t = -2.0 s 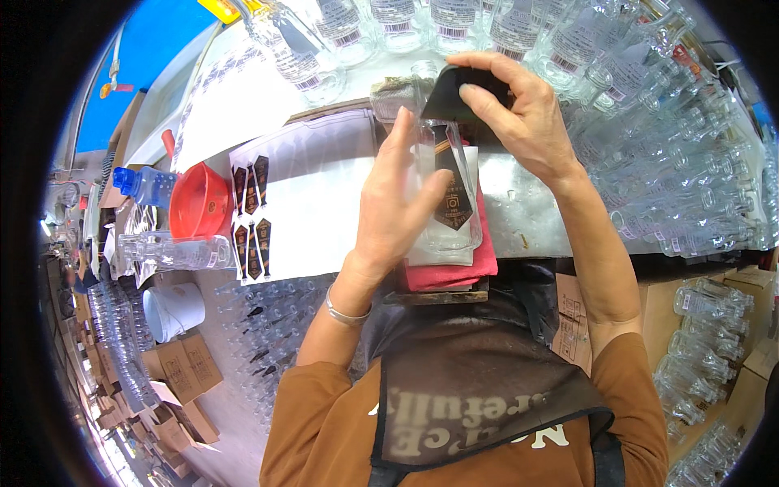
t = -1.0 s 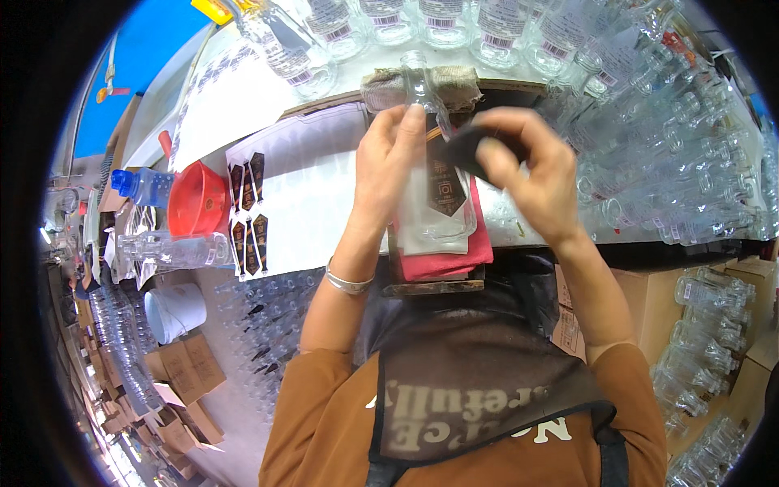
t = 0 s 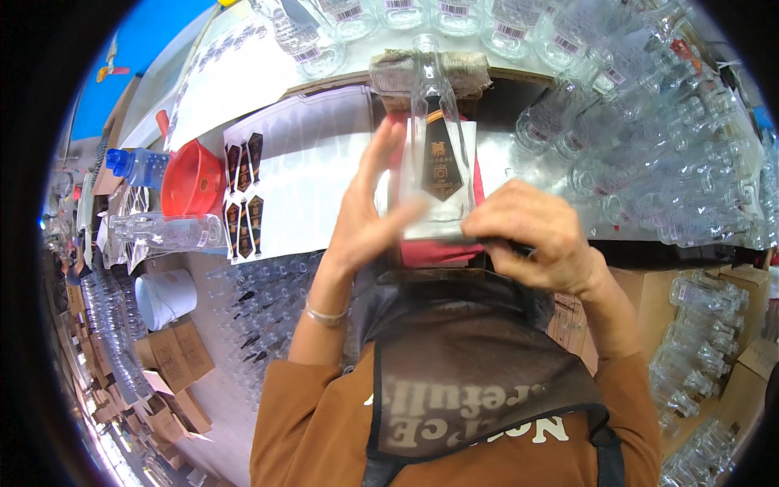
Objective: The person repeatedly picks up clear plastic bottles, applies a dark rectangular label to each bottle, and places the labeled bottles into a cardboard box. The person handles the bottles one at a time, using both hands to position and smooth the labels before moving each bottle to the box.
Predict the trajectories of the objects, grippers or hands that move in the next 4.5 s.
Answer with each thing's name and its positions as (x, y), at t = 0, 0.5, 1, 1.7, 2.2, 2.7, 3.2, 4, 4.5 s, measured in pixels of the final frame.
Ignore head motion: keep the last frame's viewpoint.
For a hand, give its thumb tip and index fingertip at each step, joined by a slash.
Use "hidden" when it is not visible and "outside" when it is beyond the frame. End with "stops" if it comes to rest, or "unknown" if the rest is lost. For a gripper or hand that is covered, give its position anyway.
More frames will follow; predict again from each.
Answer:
black scraper card: (487, 241) (462, 145) (468, 46) (441, 87) (457, 169) (465, 153) (507, 160) (492, 157) (486, 117)
left hand: (428, 199)/(388, 121) (451, 231)/(411, 151) (447, 232)/(402, 144) (442, 226)/(396, 141) (440, 225)/(401, 143) (438, 227)/(411, 148) (424, 92)/(431, 109) (410, 80)/(435, 111) (385, 87)/(413, 104)
right hand: (492, 229)/(475, 220) (470, 156)/(456, 137) (478, 52)/(472, 29) (438, 108)/(437, 96) (474, 169)/(459, 152) (475, 147)/(460, 115) (485, 83)/(468, 103) (436, 87)/(448, 121) (498, 102)/(483, 90)

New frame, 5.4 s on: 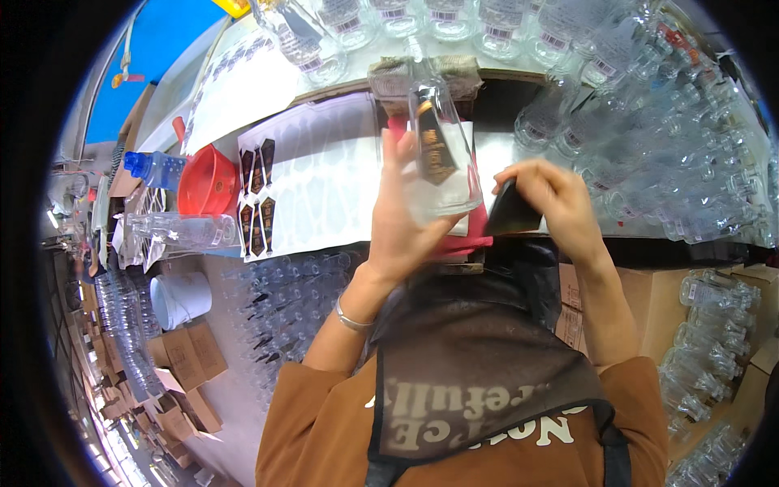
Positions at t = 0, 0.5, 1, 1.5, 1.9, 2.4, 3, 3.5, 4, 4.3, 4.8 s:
black scraper card: (511, 211) (517, 243) (521, 212) (527, 205) (530, 212) (530, 221) (523, 223) (491, 206) (477, 207) (488, 213) (484, 219)
transparent barcode label: hidden hidden hidden (276, 39) (254, 89) (266, 101) (444, 152) (443, 153) (437, 152) stops
left hand: (463, 208)/(387, 129) (448, 216)/(406, 146) (360, 151)/(302, 111) (300, 44)/(280, 36) (263, 92)/(246, 89) (278, 118)/(272, 110) (432, 183)/(445, 165) (442, 168)/(426, 125) (436, 167)/(420, 124) (420, 155)/(420, 115) (434, 166)/(428, 123)
right hand: (506, 190)/(485, 193) (489, 191)/(479, 182) (502, 156)/(490, 152) (512, 153)/(503, 152) (518, 160)/(509, 158) (524, 170)/(513, 166) (505, 163)/(493, 160) (461, 145)/(457, 134) (451, 149)/(454, 137) (459, 152)/(457, 139) (450, 164)/(458, 142)

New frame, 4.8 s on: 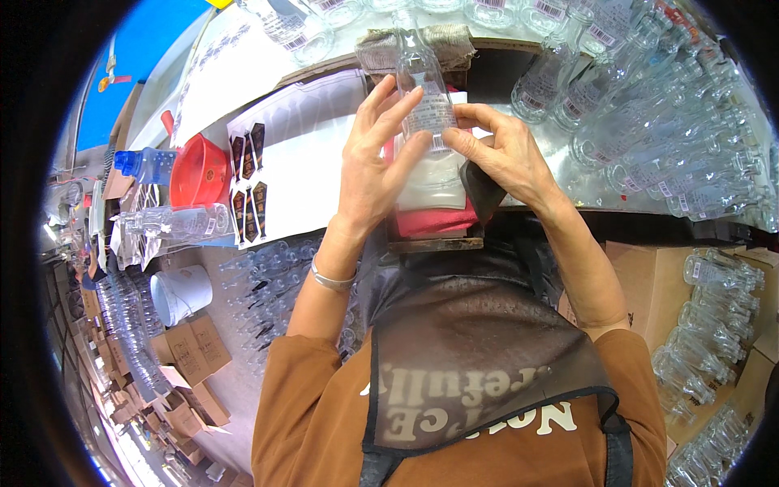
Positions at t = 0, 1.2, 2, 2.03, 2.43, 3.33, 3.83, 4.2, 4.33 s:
clear bottle with black tie label: (426, 112) (431, 108) (425, 107) (424, 107) (426, 111) (426, 138) (709, 299) (705, 282) (705, 279)
black scraper card: (482, 191) hidden (418, 189) (424, 168) (455, 106) (477, 109) (709, 337) (704, 301) (704, 299)
transparent barcode label: (431, 119) (442, 116) (431, 124) (429, 123) (429, 127) (607, 214) (689, 281) (695, 279) (695, 276)
left hand: (427, 138)/(420, 93) (442, 190)/(379, 111) (429, 194)/(363, 122) (427, 193)/(364, 122) (426, 193)/(371, 124) (430, 128)/(387, 77) (551, 225)/(542, 132) (555, 214)/(561, 156) (556, 213)/(564, 160)
right hand: (444, 135)/(453, 113) (432, 166)/(407, 163) (441, 125)/(432, 107) (445, 129)/(436, 109) (473, 118)/(466, 94) (424, 46)/(442, 29) (746, 291)/(741, 282) (730, 272)/(728, 279) (731, 270)/(729, 277)

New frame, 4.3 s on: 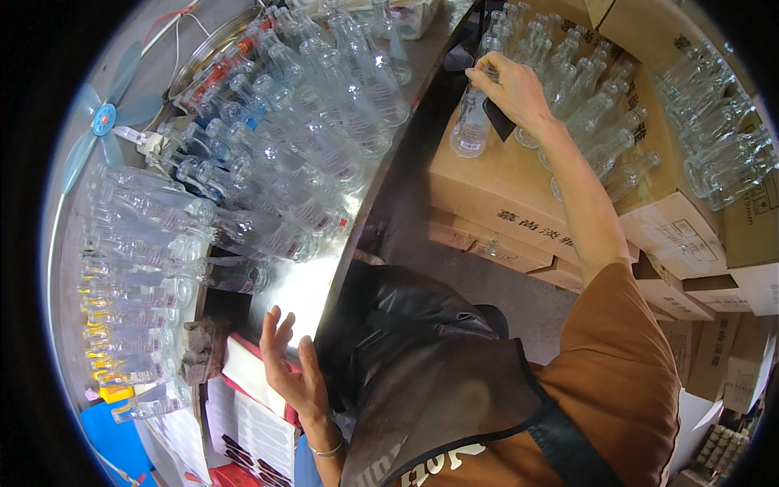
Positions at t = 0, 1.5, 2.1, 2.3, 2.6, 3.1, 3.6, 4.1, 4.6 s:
black scraper card: (499, 119) (569, 154) (298, 367) (305, 372) (314, 364) (323, 332) (318, 328) (332, 315) (316, 333)
clear bottle: hidden (531, 132) (225, 368) (235, 373) (234, 365) stops
black tie-shaped label: (237, 445) (237, 445) (237, 445) (237, 445) (237, 445) (237, 445) (245, 436) (284, 445) (224, 382)
left hand: (303, 336)/(268, 313) (321, 338)/(294, 312) (243, 380)/(225, 366) (248, 383)/(225, 379) (247, 385)/(227, 385) (245, 409)/(234, 421) (259, 417)/(244, 427) (277, 449)/(275, 445) (251, 391)/(242, 388)
right hand: (468, 74)/(484, 73) (534, 94)/(543, 79) (238, 369)/(219, 341) (263, 375)/(236, 351) (272, 359)/(247, 342) (283, 327)/(273, 320) (274, 318)/(269, 315) (284, 303)/(282, 302) (272, 325)/(271, 321)

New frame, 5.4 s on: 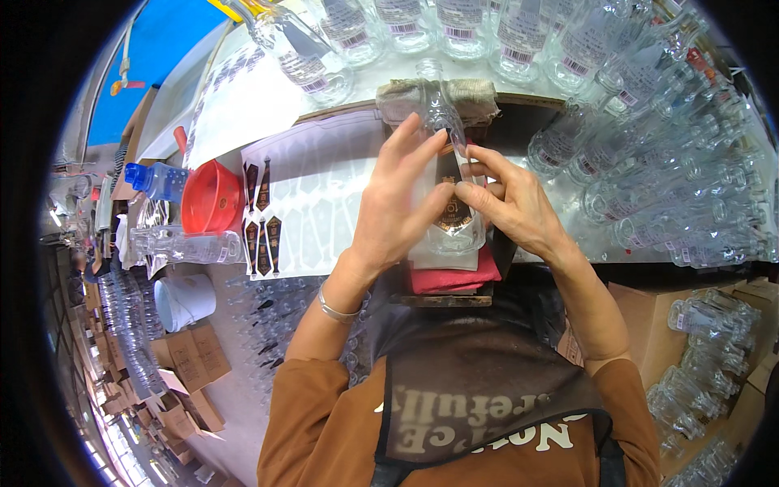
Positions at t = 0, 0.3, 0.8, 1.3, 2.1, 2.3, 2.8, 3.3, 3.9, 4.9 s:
black scraper card: (504, 247) (503, 245) (508, 266) (500, 255) (512, 253) (527, 213) (518, 194) (465, 78) (444, 76) (464, 167)
left hand: (444, 189)/(441, 135) (445, 186)/(439, 133) (448, 217)/(415, 155) (438, 204)/(417, 155) (438, 200)/(410, 150) (441, 182)/(421, 127) (447, 177)/(436, 127) (449, 179)/(401, 108) (454, 177)/(397, 107) (461, 252)/(409, 167)
right hand: (459, 188)/(465, 150) (459, 186)/(463, 152) (467, 209)/(468, 172) (463, 200)/(465, 172) (484, 184)/(469, 174) (535, 152)/(501, 165) (533, 168)/(515, 159) (464, 72)/(450, 50) (447, 84)/(433, 67) (476, 173)/(460, 158)

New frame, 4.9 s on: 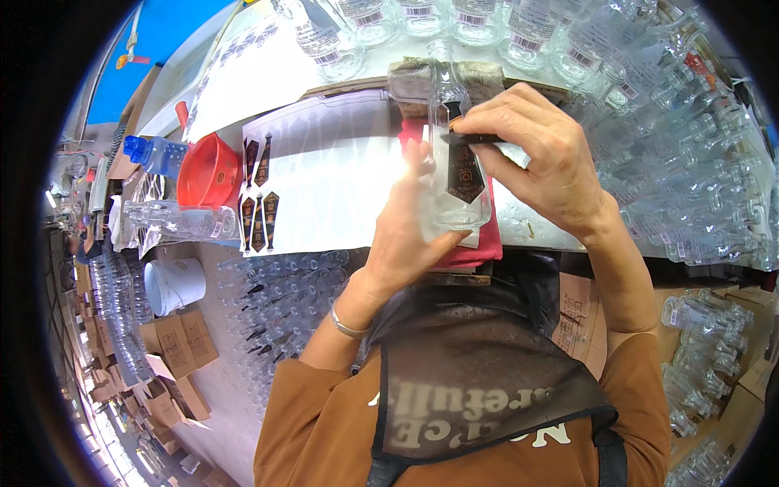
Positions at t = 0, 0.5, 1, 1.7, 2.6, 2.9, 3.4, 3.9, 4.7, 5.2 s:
black scraper card: (472, 139) (482, 131) (505, 125) (463, 122) (479, 162) (465, 192) (490, 190) (487, 81) (503, 163) (499, 155)
left hand: (462, 231)/(416, 141) (467, 234)/(416, 139) (468, 184)/(443, 109) (458, 213)/(411, 125) (457, 229)/(407, 143) (457, 228)/(404, 144) (450, 230)/(418, 152) (448, 227)/(415, 148) (432, 88)/(447, 113) (431, 97)/(449, 110)
right hand: (483, 146)/(470, 130) (498, 135)/(481, 116) (525, 133)/(506, 114) (480, 133)/(469, 118) (497, 196)/(480, 182) (471, 226)/(452, 212) (505, 193)/(493, 167) (502, 82)/(500, 56) (465, 90)/(475, 121) (460, 93)/(465, 126)

